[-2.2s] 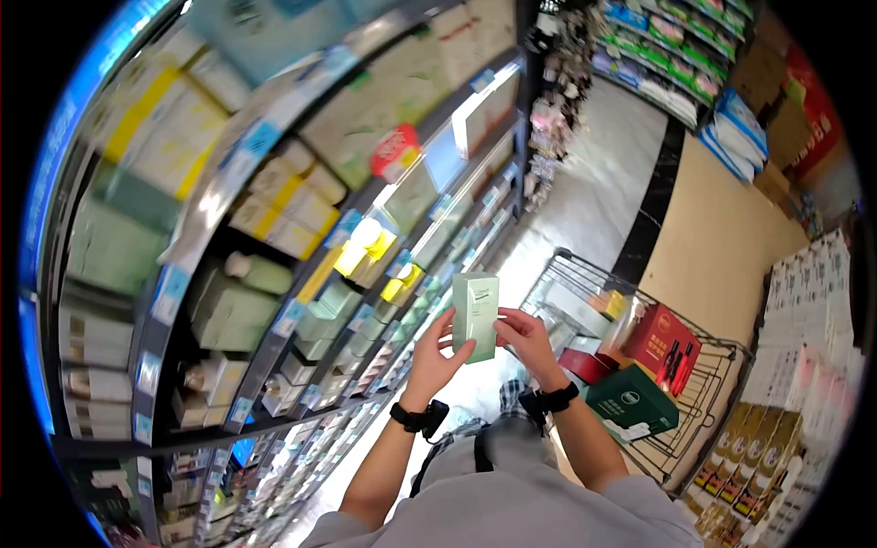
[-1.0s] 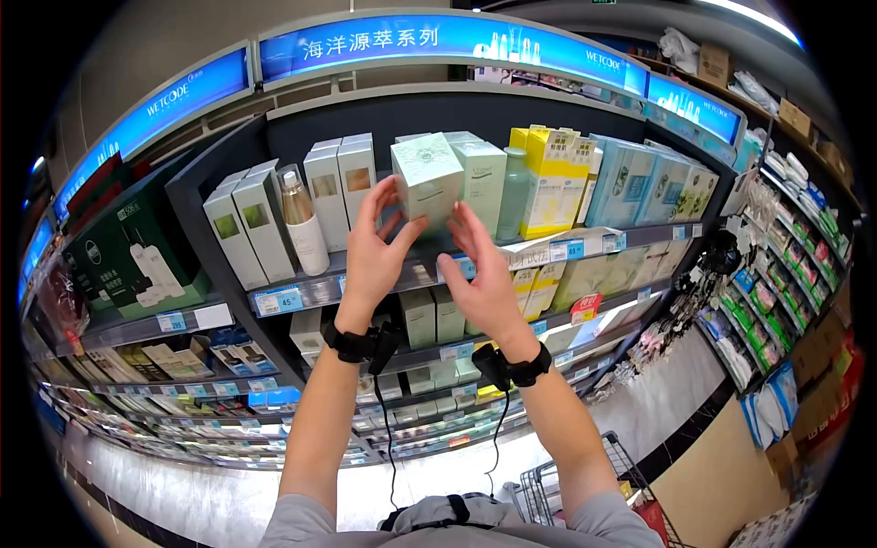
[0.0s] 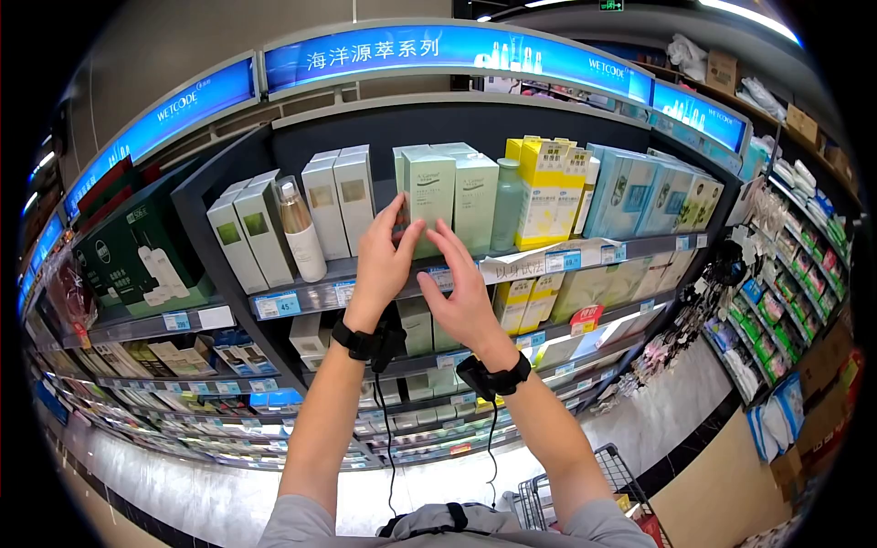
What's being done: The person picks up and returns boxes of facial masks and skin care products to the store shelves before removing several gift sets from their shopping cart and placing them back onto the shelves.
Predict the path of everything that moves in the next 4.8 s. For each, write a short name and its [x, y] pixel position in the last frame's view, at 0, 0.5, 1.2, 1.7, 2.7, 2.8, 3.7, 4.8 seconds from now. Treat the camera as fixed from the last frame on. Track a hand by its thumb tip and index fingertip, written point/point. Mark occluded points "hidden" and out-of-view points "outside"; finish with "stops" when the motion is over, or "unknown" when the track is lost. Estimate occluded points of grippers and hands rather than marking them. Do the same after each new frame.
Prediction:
slim silver skincare box: hidden hidden hidden hidden [534, 516] [538, 514] [551, 435] [394, 211]
left hand: [420, 220]/[404, 195] [413, 228]/[406, 197] [495, 426]/[498, 413] [564, 477]/[568, 467] [561, 501]/[551, 505] [567, 500]/[557, 504] [546, 445]/[557, 424] [357, 281]/[338, 234]
right hand: [427, 274]/[433, 227] [414, 282]/[419, 241] [502, 465]/[505, 452] [609, 497]/[612, 490] [558, 509]/[555, 508] [564, 508]/[559, 506] [571, 436]/[570, 431] [381, 239]/[381, 210]

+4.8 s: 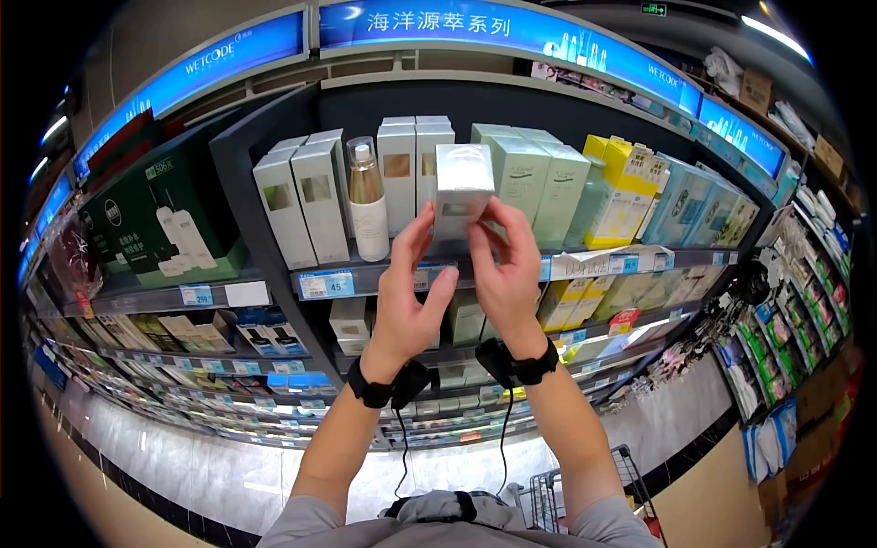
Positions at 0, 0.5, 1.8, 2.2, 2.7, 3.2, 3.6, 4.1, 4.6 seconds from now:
slim silver skincare box: [569, 484] [569, 484] [569, 484] [569, 484] [569, 484] [560, 485] [579, 487] [605, 442] [497, 370]
left hand: [447, 268]/[429, 212] [448, 245]/[429, 190] [544, 415]/[545, 409] [604, 457]/[602, 455] [574, 487]/[565, 486] [559, 487]/[553, 481] [574, 491]/[574, 480] [578, 466]/[595, 438] [469, 401]/[468, 361]
right hand: [479, 223]/[484, 192] [469, 224]/[479, 181] [581, 435]/[590, 422] [630, 476]/[633, 471] [564, 499]/[560, 498] [554, 491]/[551, 487] [571, 494]/[572, 491] [598, 455]/[600, 453] [494, 389]/[508, 370]

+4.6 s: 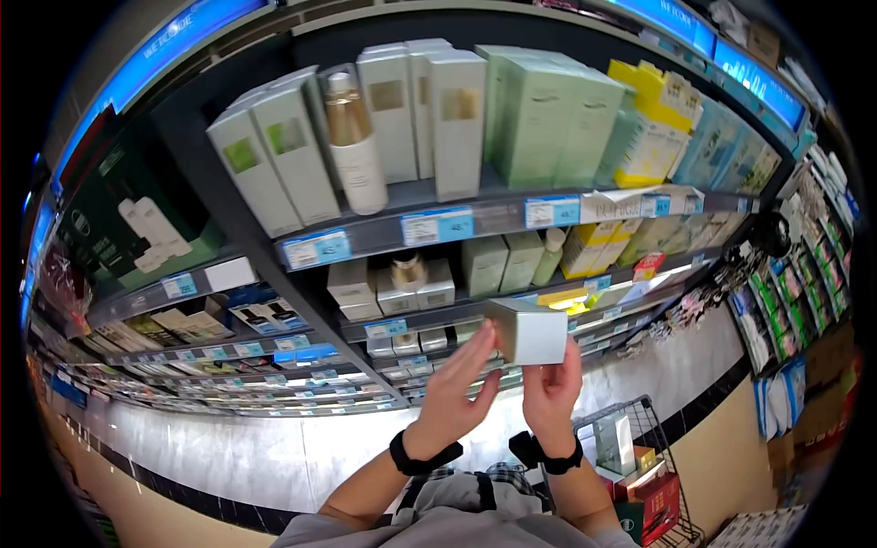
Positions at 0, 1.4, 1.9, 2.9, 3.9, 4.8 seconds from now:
slim silver skincare box: [526, 333] [398, 128] [406, 126] [411, 140] stops
wire shopping cart: [623, 477] [623, 477] [623, 477] [623, 477] [626, 506] [586, 526]
left hand: [495, 370]/[493, 326] [400, 211]/[376, 157] [406, 216]/[389, 165] [495, 356]/[499, 340] [559, 501]/[580, 483] [496, 514]/[527, 502]
right hand: [523, 355]/[539, 332] [425, 205]/[431, 153] [465, 191]/[498, 130] [546, 372]/[548, 348] [581, 541]/[590, 537] outside

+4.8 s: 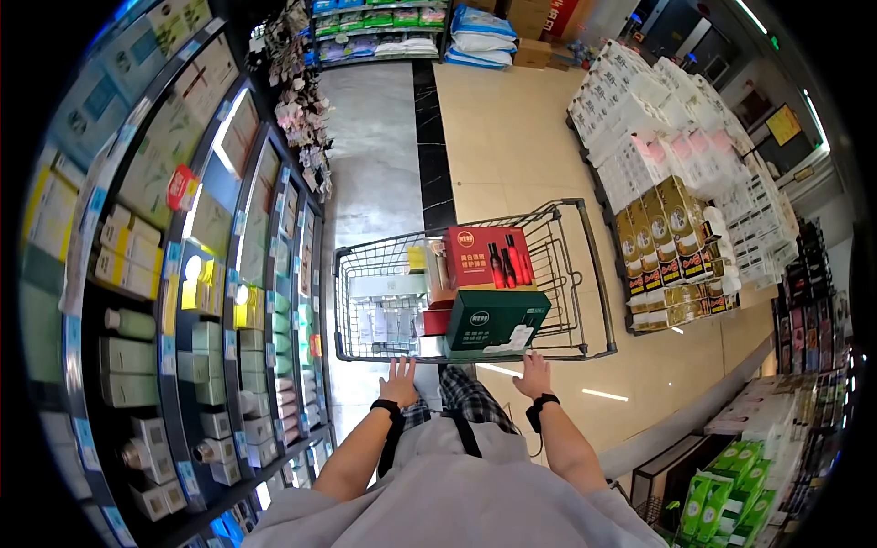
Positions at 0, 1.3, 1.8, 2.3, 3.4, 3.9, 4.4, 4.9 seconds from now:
dark green gift box: [496, 321] [496, 321] [496, 321] [496, 321] [496, 456] [494, 491] outside outside
wire shopping cart: [469, 290] [458, 450] [464, 476] [491, 477] hidden hidden hidden hidden
left hand: [416, 392]/[411, 357] [420, 504]/[412, 477] [418, 515]/[410, 492] [444, 525]/[424, 507] [468, 472]/[450, 446] [467, 521]/[450, 506] outside outside
right hand: [514, 374]/[523, 350] [505, 494]/[514, 465] [498, 519]/[510, 484] [501, 515]/[508, 486] [527, 458]/[530, 447] [529, 485]/[526, 478] outside outside

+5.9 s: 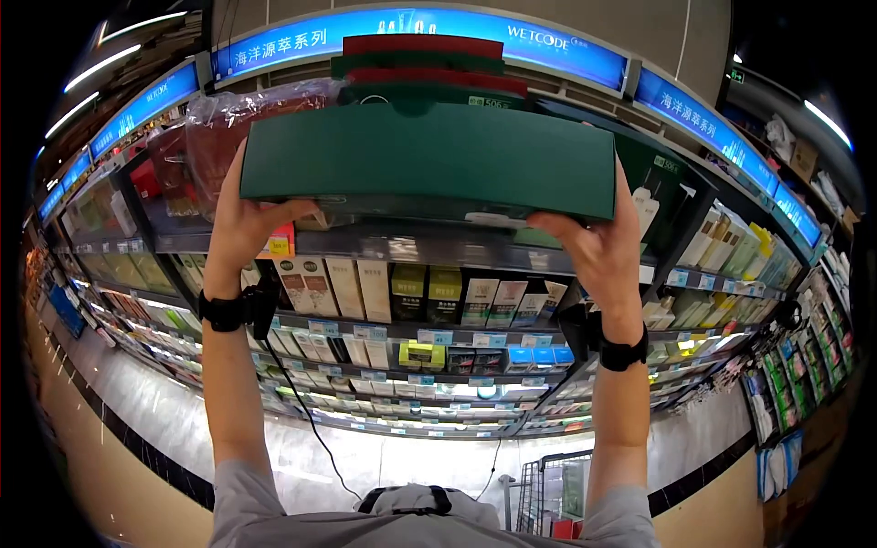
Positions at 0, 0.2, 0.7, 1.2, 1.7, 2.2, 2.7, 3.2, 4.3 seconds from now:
dark green gift box: [428, 167] [407, 155] [417, 160] [418, 159] [438, 162] stops
wire shopping cart: [562, 496] [562, 496] [562, 496] [562, 496] [562, 496] [580, 540] outside outside outside
left hand: [305, 199]/[287, 137] [291, 192]/[274, 132] [329, 170]/[311, 111] [348, 157]/[338, 115] [395, 243]/[394, 220] [493, 454]/[504, 437] [519, 518]/[542, 501] [515, 534]/[535, 528] [431, 535]/[462, 536]
right hand: [528, 216]/[575, 132] [503, 200]/[540, 122] [496, 165]/[537, 120] [487, 153]/[498, 111] [458, 264]/[468, 230] [517, 516]/[532, 508] outside outside outside

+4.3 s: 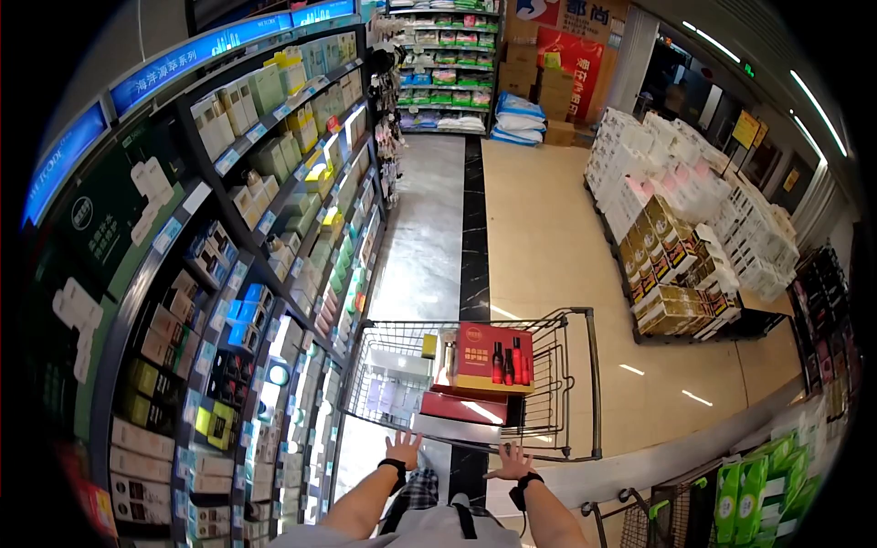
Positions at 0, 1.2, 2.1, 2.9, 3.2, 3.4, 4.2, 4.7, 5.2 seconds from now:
wire shopping cart: [473, 381] [434, 464] [444, 515] outside outside outside outside outside outside
left hand: [414, 460]/[419, 431] outside/[398, 525] outside outside outside outside outside outside outside
right hand: [482, 475]/[502, 441] [474, 544]/[485, 518] outside outside outside outside outside outside outside

